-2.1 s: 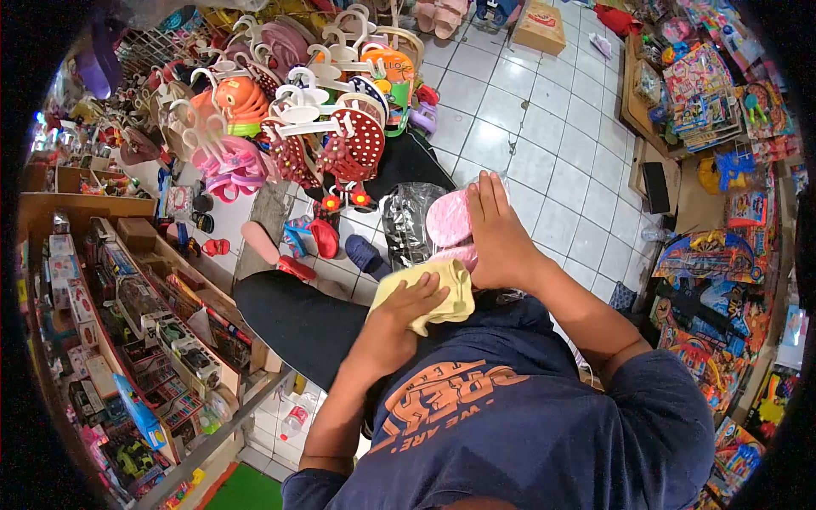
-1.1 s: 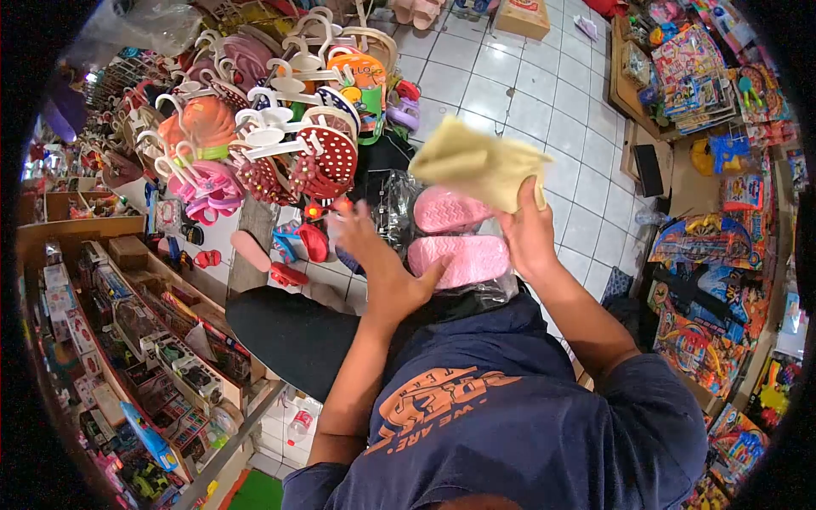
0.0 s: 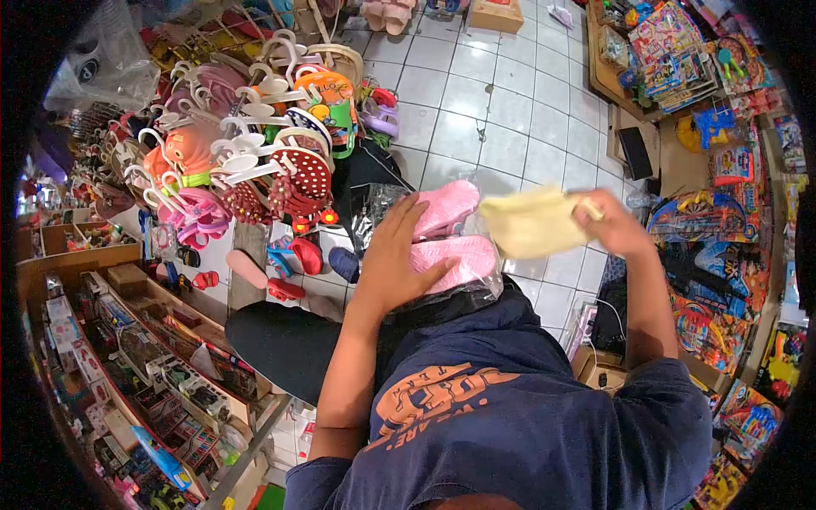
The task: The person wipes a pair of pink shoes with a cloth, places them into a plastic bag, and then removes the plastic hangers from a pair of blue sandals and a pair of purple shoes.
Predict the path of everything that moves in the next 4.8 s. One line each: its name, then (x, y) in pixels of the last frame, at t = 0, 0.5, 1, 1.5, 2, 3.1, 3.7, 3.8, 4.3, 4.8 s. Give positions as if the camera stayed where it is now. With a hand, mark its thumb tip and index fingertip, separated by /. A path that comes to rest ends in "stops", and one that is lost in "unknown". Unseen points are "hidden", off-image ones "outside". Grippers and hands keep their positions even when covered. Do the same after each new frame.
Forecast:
pink clogs in clear plastic bag: (442, 238) (436, 237) (431, 248) (432, 241) (433, 248) (453, 263) (429, 247) (424, 246) (415, 247) (410, 258)
yellow cloth: (535, 222) (465, 193) (434, 196) (513, 161) (479, 240) (491, 138) (472, 205) (474, 208) (510, 201) (500, 142)
left hand: (451, 260)/(424, 204) (445, 263)/(411, 207) (456, 249)/(418, 198) (464, 252)/(420, 192) (455, 251)/(422, 194) (471, 295)/(491, 231) (416, 283)/(412, 234) (458, 284)/(412, 237) (432, 292)/(414, 223) (422, 276)/(417, 227)
right hand: (568, 218)/(556, 212) (472, 233)/(464, 194) (462, 231)/(437, 202) (522, 185)/(511, 168) (504, 273)/(479, 247) (512, 183)/(492, 135) (477, 223)/(473, 203) (476, 223)/(473, 207) (521, 192)/(513, 197) (516, 151)/(508, 137)

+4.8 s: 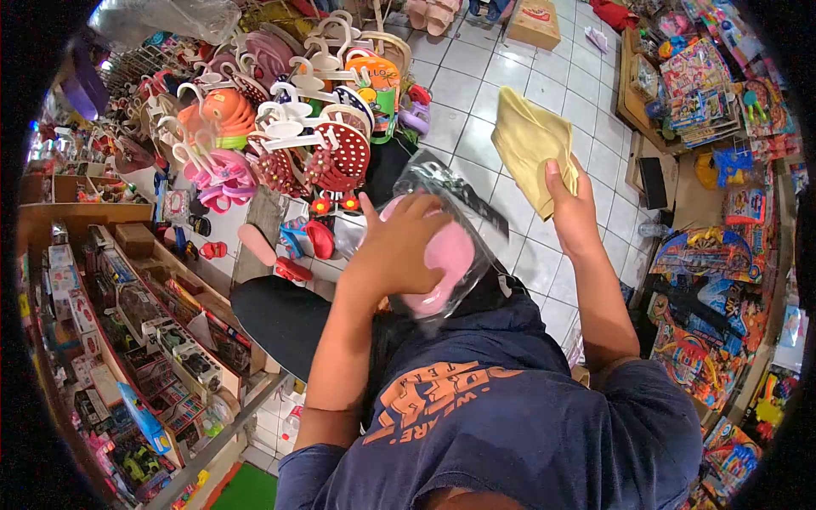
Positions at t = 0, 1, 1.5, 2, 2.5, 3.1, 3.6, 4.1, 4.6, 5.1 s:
pink clogs in clear plastic bag: (433, 249) (419, 259) (420, 259) (417, 259) (417, 259) (416, 261) (419, 261) (410, 241) (406, 232) (431, 231)
yellow cloth: (533, 150) (452, 151) (437, 186) (482, 172) (468, 225) (470, 217) (500, 238) (477, 194) (498, 199) (565, 141)
left hand: (442, 268)/(444, 220) (444, 253)/(428, 209) (450, 244)/(433, 199) (447, 247)/(433, 205) (447, 249)/(433, 208) (444, 248)/(431, 209) (447, 249)/(433, 210) (475, 284)/(436, 220) (469, 262)/(459, 232) (391, 198)/(429, 166)
right hand: (548, 161)/(540, 147) (490, 197)/(463, 150) (476, 223)/(434, 185) (510, 211)/(487, 161) (504, 271)/(462, 221) (512, 263)/(483, 209) (511, 259)/(491, 246) (484, 221)/(471, 197) (505, 211)/(501, 193) (563, 215)/(558, 158)

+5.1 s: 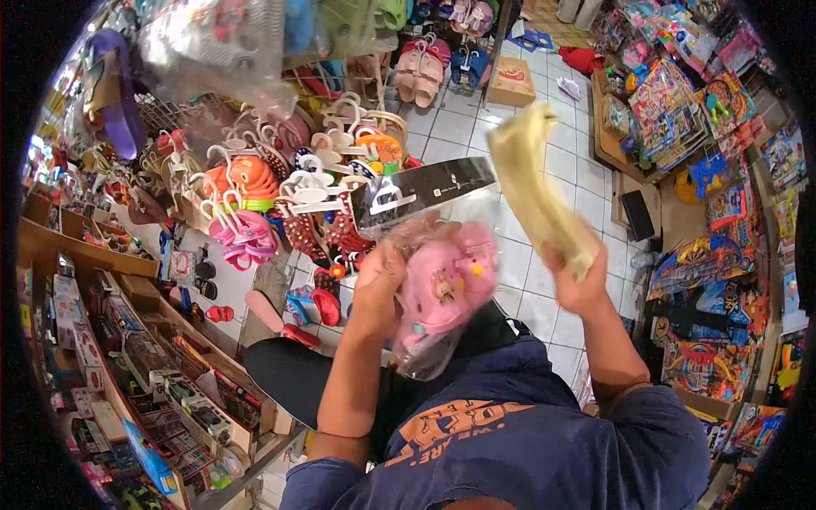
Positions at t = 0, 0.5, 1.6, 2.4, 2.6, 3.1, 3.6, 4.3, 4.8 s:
pink clogs in clear plastic bag: (440, 274) (430, 320) (470, 302) (252, 365) (258, 350) (236, 319) (244, 326) (237, 310) (177, 175)
yellow cloth: (538, 189) (417, 251) (466, 219) (375, 319) (365, 312) (326, 308) stops
left hand: (408, 247)/(434, 223) (347, 263)/(392, 242) (401, 262)/(446, 248) (211, 337)/(229, 344) (217, 333)/(233, 340) (206, 318)/(216, 314) (200, 324)/(212, 318) (176, 299)/(170, 269) (78, 108)/(93, 73)
right hand: (544, 247)/(534, 203) (439, 316)/(383, 276) (454, 246)/(447, 237) (333, 328)/(337, 319) (332, 321)/(334, 311) (257, 302)/(255, 267) (225, 322)/(225, 310) (210, 288)/(200, 263) (94, 56)/(123, 52)

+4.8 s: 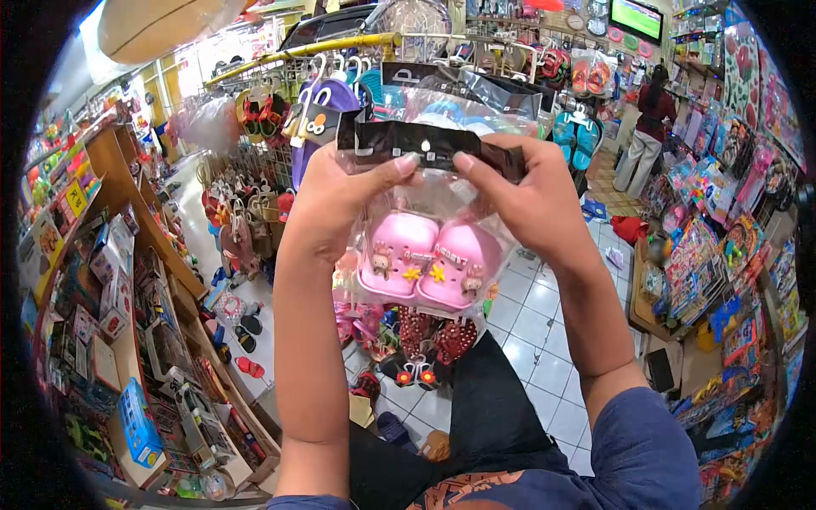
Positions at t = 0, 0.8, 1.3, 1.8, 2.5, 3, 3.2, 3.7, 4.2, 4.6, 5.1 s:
pink clogs in clear plastic bag: (427, 249) (422, 168) (424, 160) (429, 169) (433, 183) (485, 182) stops
left hand: (411, 166)/(403, 144) (422, 73)/(417, 72) (423, 58)/(417, 61) (426, 73)/(422, 76) (436, 131)/(372, 87) (387, 218)/(345, 167) (348, 226)/(310, 186) (394, 211)/(361, 167) (326, 287)/(298, 255) (311, 347)/(296, 331) (304, 371)/(295, 364)
right hand: (460, 161)/(461, 169) (463, 73)/(453, 53) (461, 62)/(450, 47) (463, 75)/(454, 61) (480, 93)/(499, 56) (487, 158)/(503, 109) (464, 193)/(473, 140) (456, 234)/(450, 208) (419, 354)/(412, 352) (380, 424)/(379, 420) (402, 439)/(399, 435)

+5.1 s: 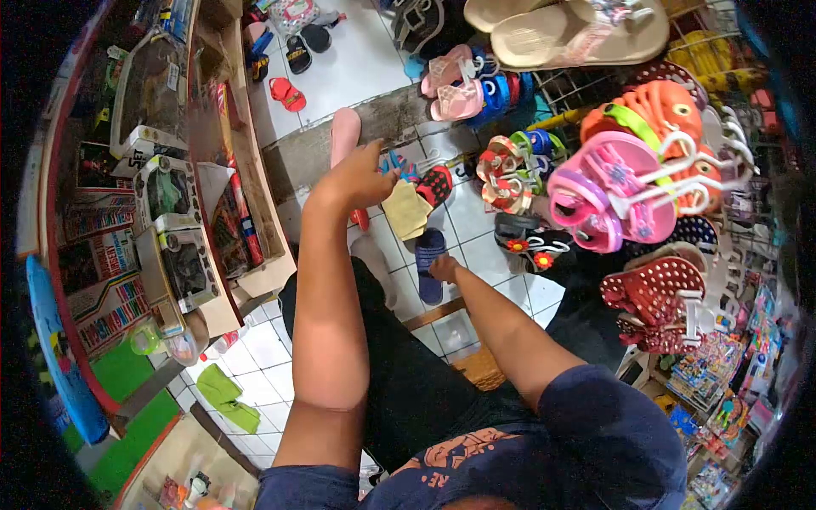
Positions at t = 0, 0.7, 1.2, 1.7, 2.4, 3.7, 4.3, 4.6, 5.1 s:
yellow cloth: (407, 210) (407, 209) (414, 194) (472, 157) (487, 290) (504, 248) (513, 237) (503, 243) (502, 252)
left hand: (396, 172)/(380, 143) (393, 169)/(374, 142) (399, 162)/(369, 174) (454, 156)/(454, 141) (481, 272)/(476, 253) (511, 243)/(505, 239) (535, 261)/(524, 233) (505, 253)/(510, 228) (517, 274)/(513, 235)
right hand: (435, 275)/(435, 267) (410, 219)/(422, 216) (417, 191)/(412, 189) (440, 218)/(471, 194) (528, 281)/(521, 244) (523, 237)/(490, 229) (538, 236)/(499, 220) (502, 287)/(521, 211) (500, 276)/(496, 232)

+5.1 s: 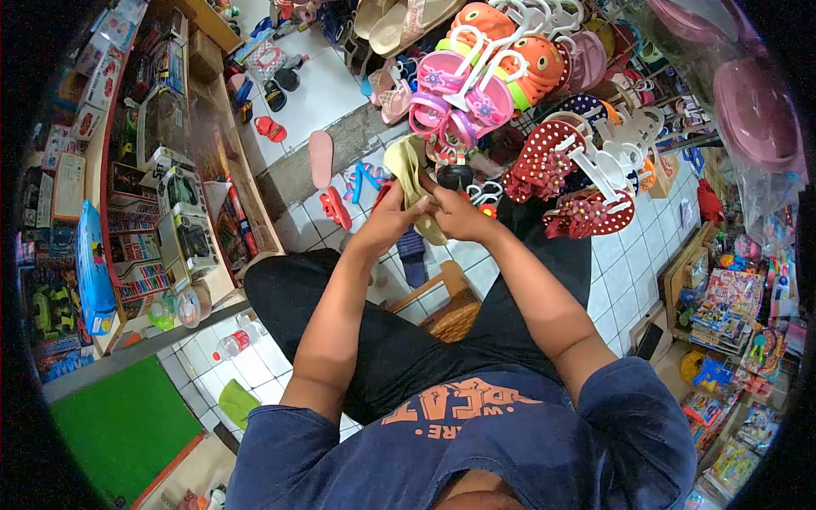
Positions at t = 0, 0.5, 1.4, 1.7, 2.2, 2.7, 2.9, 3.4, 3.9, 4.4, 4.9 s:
yellow cloth: (413, 185) (403, 194) (397, 174) (389, 182) (405, 196) (415, 178) (409, 176) (392, 195) (382, 192) (379, 193) (385, 187)
left hand: (429, 199)/(425, 173) (402, 184)/(403, 172) (395, 174)/(405, 166) (366, 163)/(374, 161) (367, 173)/(376, 177) (352, 174)/(382, 162) (356, 170)/(380, 159) (371, 178)/(384, 174) (363, 174)/(385, 165) (362, 170)/(379, 162) (368, 164)/(364, 147)
right hand: (417, 205)/(410, 174) (419, 195)/(411, 191) (403, 217)/(399, 178) (416, 185)/(425, 151) (426, 179)/(422, 168) (438, 169)/(432, 158) (433, 170)/(438, 155) (406, 193)/(400, 171) (394, 223)/(371, 195) (397, 229)/(366, 207) (401, 200)/(401, 184)

